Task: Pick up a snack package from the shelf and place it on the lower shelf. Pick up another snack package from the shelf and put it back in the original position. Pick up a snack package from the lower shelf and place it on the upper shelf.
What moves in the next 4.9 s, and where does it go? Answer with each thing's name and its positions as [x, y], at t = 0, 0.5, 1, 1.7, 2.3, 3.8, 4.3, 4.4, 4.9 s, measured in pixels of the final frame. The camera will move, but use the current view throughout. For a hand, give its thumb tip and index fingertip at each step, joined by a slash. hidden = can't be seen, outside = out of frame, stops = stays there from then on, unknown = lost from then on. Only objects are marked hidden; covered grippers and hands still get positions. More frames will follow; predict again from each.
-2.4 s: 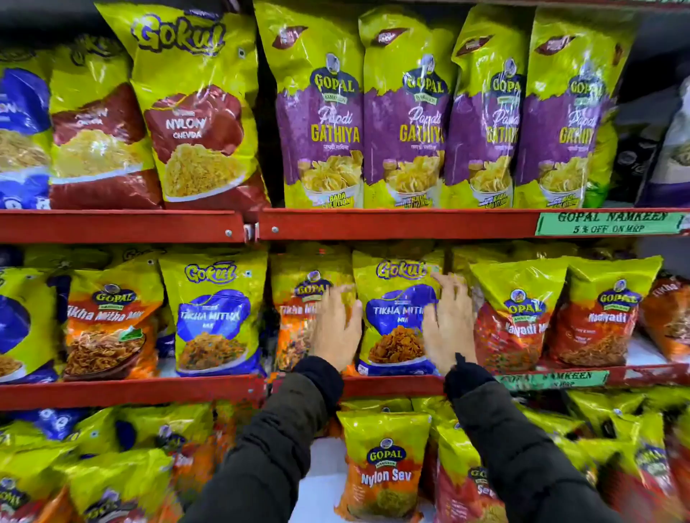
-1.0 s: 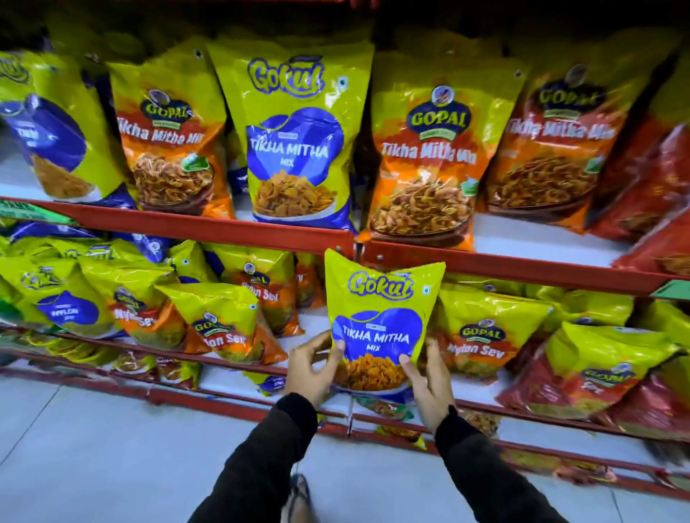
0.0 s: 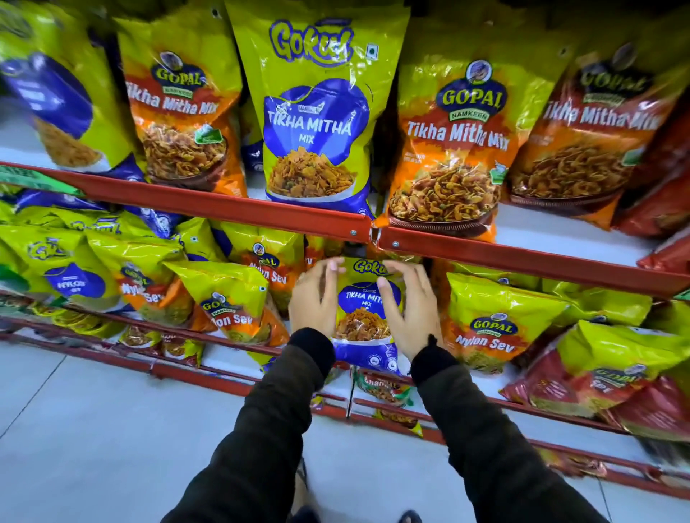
yellow and orange Gopal Tikha Mitha Mix packet: [183, 105] [183, 105] [186, 109] [156, 88] [422, 207] [608, 162] [600, 162] stops
left hand: [330, 262]/[343, 261] [230, 84]/[242, 69] [132, 73]/[115, 62] [56, 18]/[84, 33] [325, 119]/[312, 210] [584, 77]/[556, 115] [537, 151]/[537, 140] [494, 193]/[496, 188] [343, 285]/[346, 285]
right hand: [384, 279]/[383, 264] [325, 85]/[326, 68] [206, 89]/[232, 120] [211, 37]/[232, 95] [574, 132]/[548, 220] outside outside/[687, 164] [610, 213]/[601, 201] [401, 306]/[396, 311]

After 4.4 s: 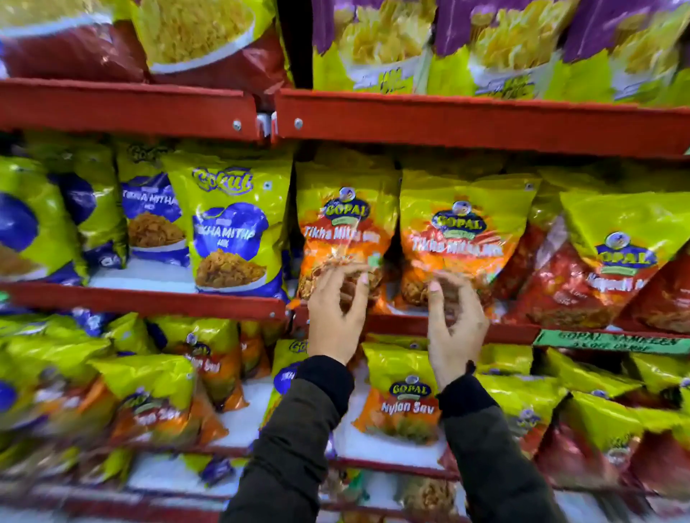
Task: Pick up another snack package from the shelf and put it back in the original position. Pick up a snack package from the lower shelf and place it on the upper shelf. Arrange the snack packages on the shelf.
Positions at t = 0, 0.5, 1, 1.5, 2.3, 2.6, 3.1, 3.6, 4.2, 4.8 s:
yellow and blue Gokul Tikha Mitha Mix packet: [285, 383] [285, 383] [305, 391] [261, 399] [116, 222] [136, 223] [124, 221] [131, 221] [125, 220] [125, 220]
left hand: [361, 272]/[364, 269] [275, 364]/[280, 364] [279, 378]/[283, 383] [217, 390]/[217, 378] [54, 221]/[58, 208] [88, 224]/[104, 217] [57, 171]/[69, 182] [54, 169]/[79, 177] [145, 174]/[156, 177] [178, 178]/[183, 184]
right hand: [440, 281]/[435, 273] [331, 380]/[329, 386] [328, 383]/[332, 385] [294, 395]/[295, 389] [135, 221]/[168, 204] [157, 225]/[182, 214] [162, 171]/[163, 183] [173, 172]/[169, 178] [274, 177]/[293, 178] [290, 191]/[293, 191]

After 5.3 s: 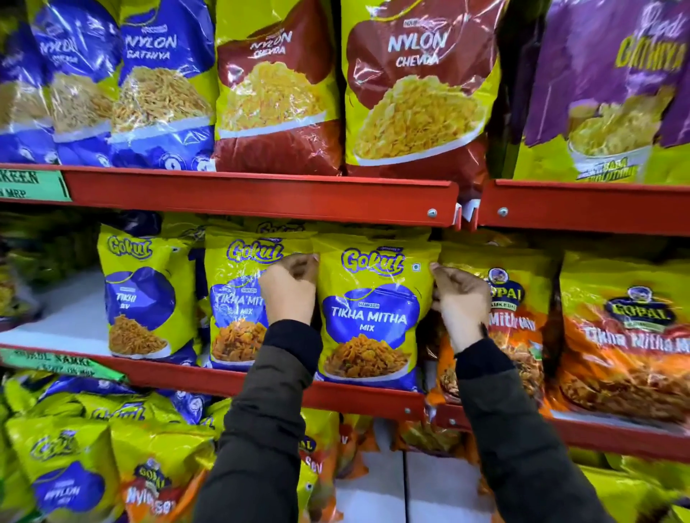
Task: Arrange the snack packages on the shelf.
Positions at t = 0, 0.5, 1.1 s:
yellow and blue Gokul Tikha Mitha Mix packet: [372, 311] [343, 307] [343, 307]
left hand: [314, 257]/[314, 262] [446, 272]/[440, 267] [581, 287]/[561, 296]
right hand: [433, 266]/[428, 272] [567, 280]/[560, 279] outside

